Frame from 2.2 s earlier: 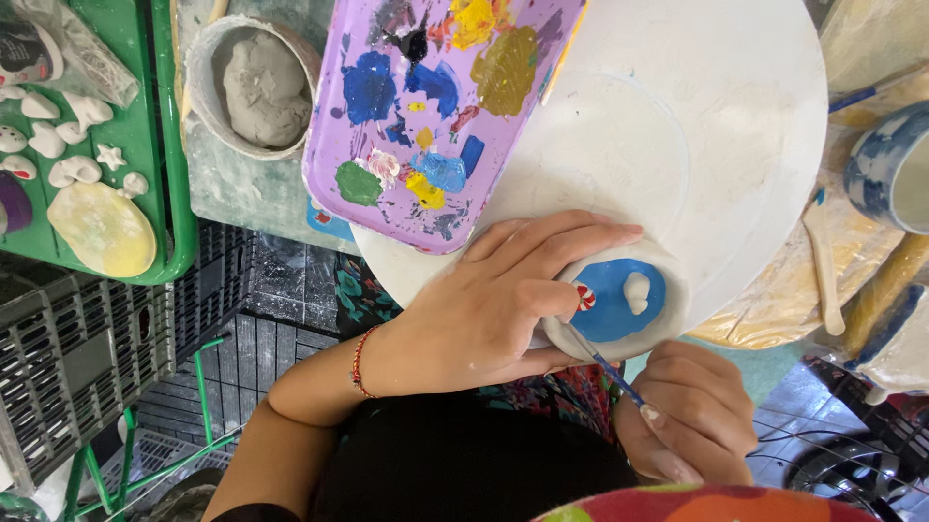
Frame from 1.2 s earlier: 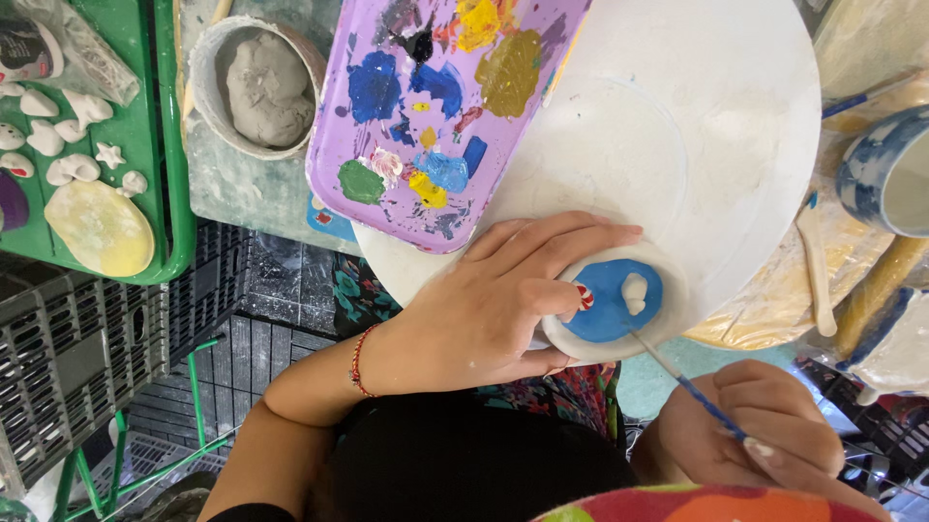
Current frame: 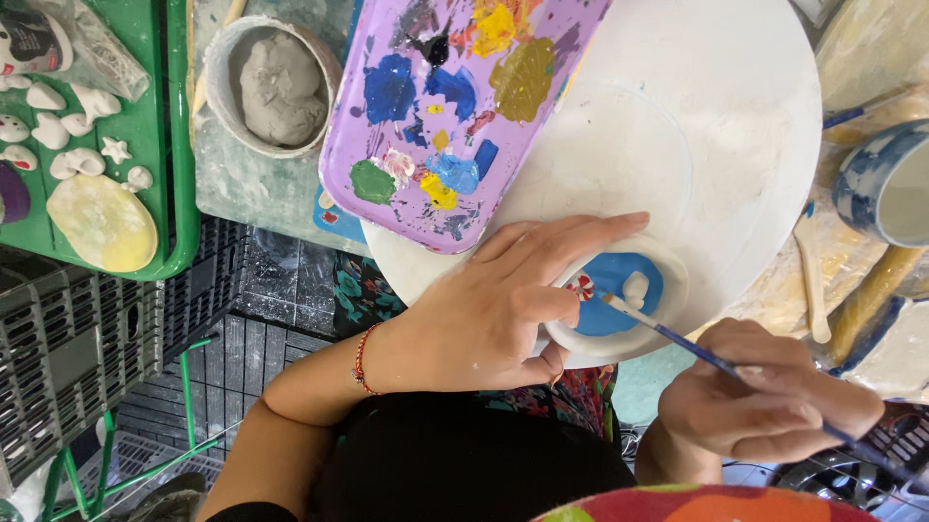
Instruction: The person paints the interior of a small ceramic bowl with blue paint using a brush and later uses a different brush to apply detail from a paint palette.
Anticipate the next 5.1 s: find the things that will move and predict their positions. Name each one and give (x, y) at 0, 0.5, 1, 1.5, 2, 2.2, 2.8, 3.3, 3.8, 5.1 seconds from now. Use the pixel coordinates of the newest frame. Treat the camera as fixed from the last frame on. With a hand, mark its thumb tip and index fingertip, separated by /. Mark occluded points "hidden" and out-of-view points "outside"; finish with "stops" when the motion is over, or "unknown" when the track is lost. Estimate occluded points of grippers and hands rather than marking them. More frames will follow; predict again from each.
small white ceramic bowl with blue interior: (614, 296) (609, 303) (608, 301) (607, 299) (608, 299) (607, 299) (605, 299) (604, 302) (600, 302) (607, 331)
thin blue-handled paintbrush: (743, 376) (744, 348) (738, 345) (732, 363) (726, 377) (723, 380) (703, 379) (751, 364) (792, 390) (633, 313)
left hand: (561, 358)/(548, 330) (578, 378)/(557, 316) (580, 378)/(558, 313) (585, 377)/(563, 310) (585, 373)/(560, 305) (581, 375)/(562, 307) (574, 375)/(556, 311) (575, 373)/(555, 313) (573, 376)/(552, 316) (579, 388)/(601, 320)
right hand: (798, 387)/(784, 367) (811, 358)/(778, 333) (788, 352)/(766, 328) (762, 375)/(750, 345) (747, 379)/(747, 355) (748, 384)/(750, 356) (750, 407)/(764, 386) (809, 398)/(794, 357) (846, 404)/(891, 400) (539, 282)/(585, 236)

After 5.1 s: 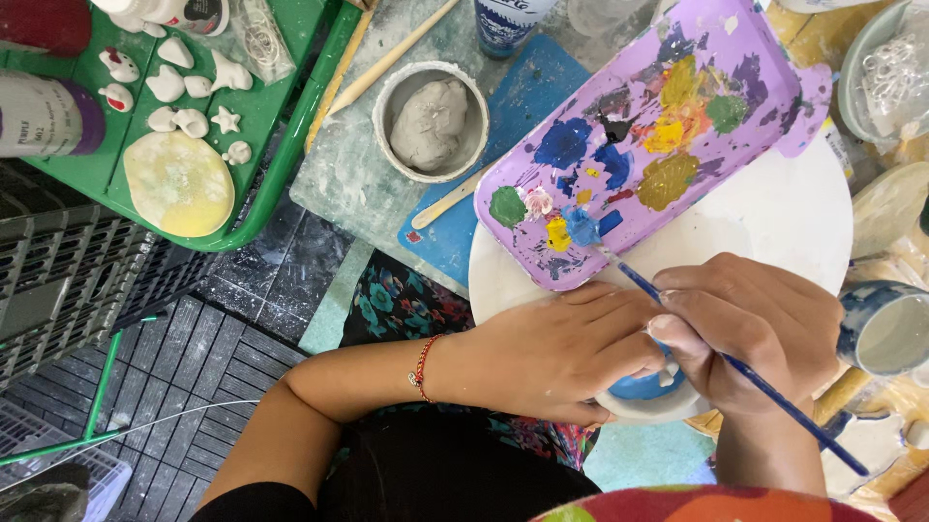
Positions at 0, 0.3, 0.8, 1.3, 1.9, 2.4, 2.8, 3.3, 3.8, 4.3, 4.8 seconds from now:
small white ceramic bowl with blue interior: (649, 371) (653, 371) (643, 357) (638, 358) (647, 349) stops
thin blue-handled paintbrush: (723, 354) (769, 299) (800, 457) (740, 455) (641, 450) (622, 450) (605, 448) (597, 448) (610, 451) (618, 451) (629, 453)
left hand: (608, 418)/(653, 360) (621, 417)/(648, 365) (607, 420)/(620, 354) (585, 407)/(623, 355) (607, 410)/(674, 350) (599, 410)/(670, 357) (602, 412)/(667, 355) (601, 406)/(658, 356) stops
right hand: (644, 315)/(685, 288) (840, 293)/(780, 290) (847, 461)/(910, 491) (810, 512)/(775, 455) (611, 441)/(654, 463) (611, 417)/(639, 465) (591, 449)/(620, 452) (588, 446)/(610, 452) (600, 429)/(618, 458) (602, 424)/(632, 458) (608, 430)/(645, 463)

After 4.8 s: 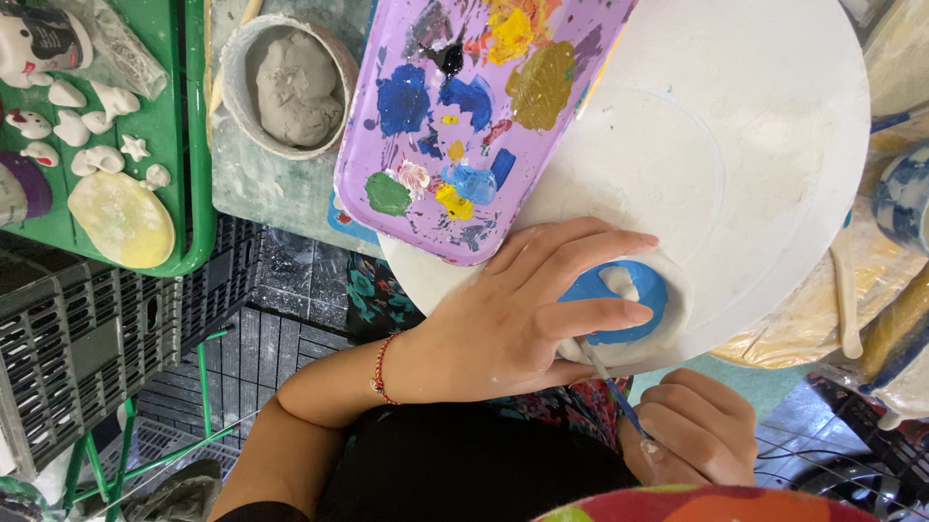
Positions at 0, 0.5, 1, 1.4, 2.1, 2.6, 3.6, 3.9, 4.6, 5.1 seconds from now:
small white ceramic bowl with blue interior: (620, 304) (622, 304) (620, 305) (623, 305) (620, 305) (624, 305) (623, 307) (620, 306) (611, 306) (601, 324)
thin blue-handled paintbrush: (636, 422) (650, 419) (672, 418) (689, 421) (744, 422) (737, 429) (763, 424) (760, 398) (795, 375) (774, 313)
left hand: (588, 377)/(630, 322) (588, 378)/(630, 320) (594, 382)/(639, 318) (595, 379)/(634, 319) (596, 378)/(637, 316) (599, 377)/(635, 322) (603, 381)/(636, 321) (602, 379)/(641, 317) (582, 385)/(635, 312) (569, 397)/(648, 309)
right hand: (614, 397)/(650, 434) (623, 396)/(667, 426) (644, 395)/(686, 415) (655, 385)/(706, 421) (800, 420)/(882, 435) (790, 428)/(845, 398) (756, 347)/(810, 438) (814, 405)/(811, 370) (795, 343)/(904, 382) (808, 319)/(792, 288)

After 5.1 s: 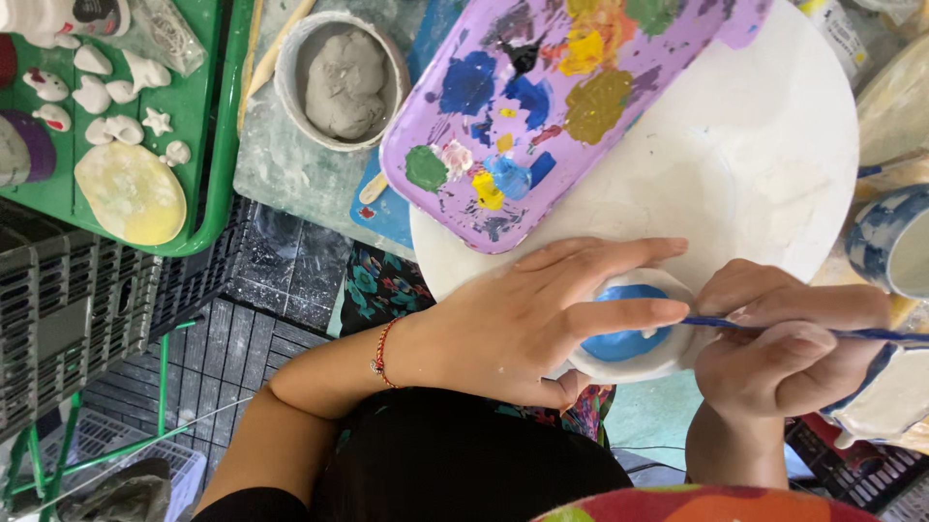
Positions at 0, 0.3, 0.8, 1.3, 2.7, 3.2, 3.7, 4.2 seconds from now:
thin blue-handled paintbrush: (777, 328) (774, 319) (771, 318) (770, 324) (765, 365) (768, 358) stops
left hand: (585, 394)/(687, 310) (594, 404)/(689, 308) (591, 392)/(683, 300) (586, 394)/(681, 297) (586, 392)/(683, 301) (586, 388)/(682, 299) (585, 391)/(685, 303) (568, 382)/(679, 301)
right hand: (811, 333)/(792, 307) (819, 318)/(788, 302) (793, 317)/(776, 301) (787, 325)/(774, 304) (816, 376)/(804, 341) (798, 365)/(794, 332) (817, 364)/(804, 330) (805, 370)/(800, 335)

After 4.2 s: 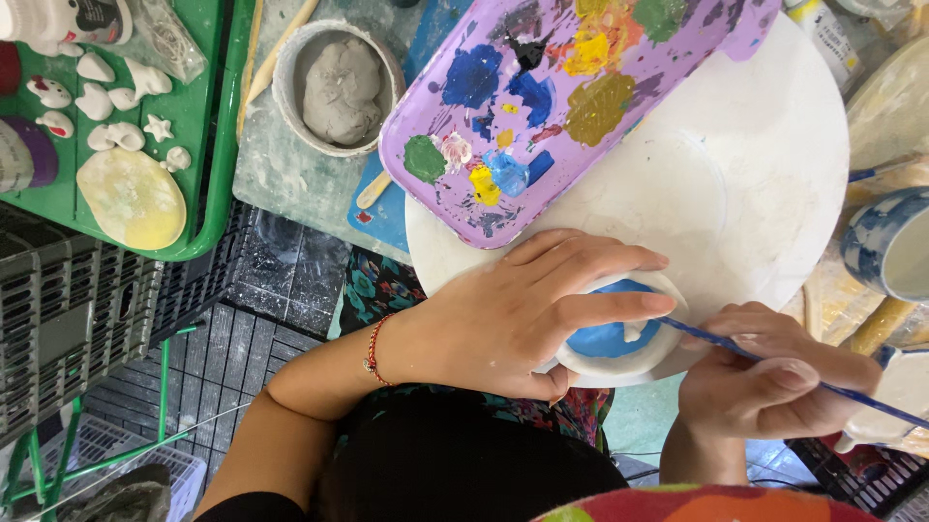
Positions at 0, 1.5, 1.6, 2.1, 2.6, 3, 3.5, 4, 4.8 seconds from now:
thin blue-handled paintbrush: (759, 358) (778, 355) (777, 356) (763, 369) (737, 386) (784, 383) (776, 354) (746, 398) (762, 373)
left hand: (565, 386)/(673, 304) (602, 399)/(687, 305) (598, 397)/(677, 307) (588, 394)/(687, 305) (584, 394)/(676, 299) (590, 393)/(679, 302) (578, 392)/(673, 302) stops
right hand: (801, 372)/(796, 337) (843, 370)/(813, 339) (834, 371)/(812, 343) (824, 388)/(800, 358) (786, 397)/(757, 380) (852, 424)/(898, 393) (801, 368)/(811, 326) (748, 410)/(744, 375) (784, 378)/(812, 356)

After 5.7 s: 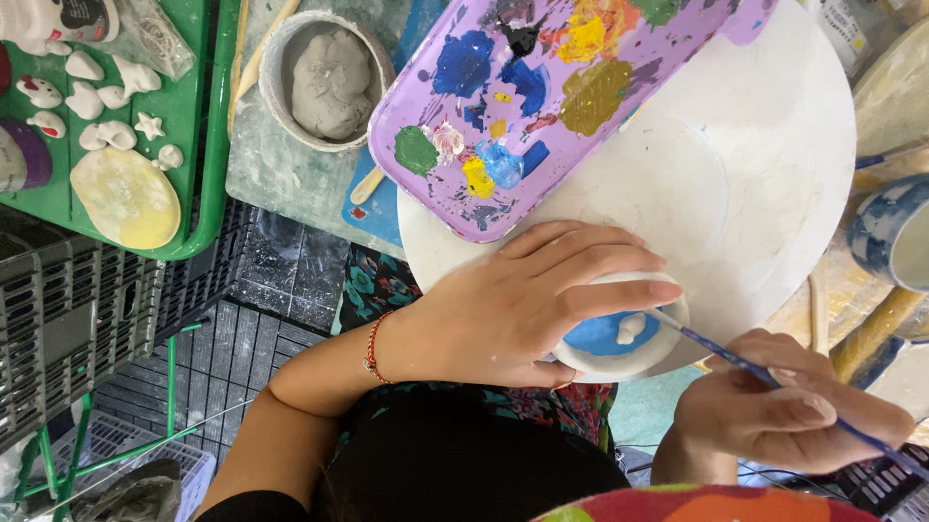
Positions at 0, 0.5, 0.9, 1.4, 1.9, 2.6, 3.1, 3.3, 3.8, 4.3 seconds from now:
small white ceramic bowl with blue interior: (617, 325) (616, 323) (618, 319) (615, 321) (621, 335) (623, 347) (624, 341) stops
thin blue-handled paintbrush: (772, 383) (744, 391) (782, 414) (861, 400) (779, 257) (631, 323) (636, 288) (632, 280) (632, 286) (643, 296)
left hand: (581, 390)/(667, 293) (587, 390)/(671, 287) (581, 386)/(678, 290) (587, 387)/(633, 317) (595, 385)/(613, 334) (589, 375)/(640, 302) (589, 375)/(624, 321) (594, 377)/(633, 315) (589, 382)/(630, 319) (589, 371)/(625, 321)
right hand: (817, 400)/(840, 377) (713, 365)/(707, 356) (798, 415)/(825, 443) outside/(882, 424) (760, 259)/(741, 243) (608, 330)/(650, 301) (623, 300)/(660, 282) (617, 292)/(652, 271) (617, 295)/(651, 272) (628, 294)/(657, 272)

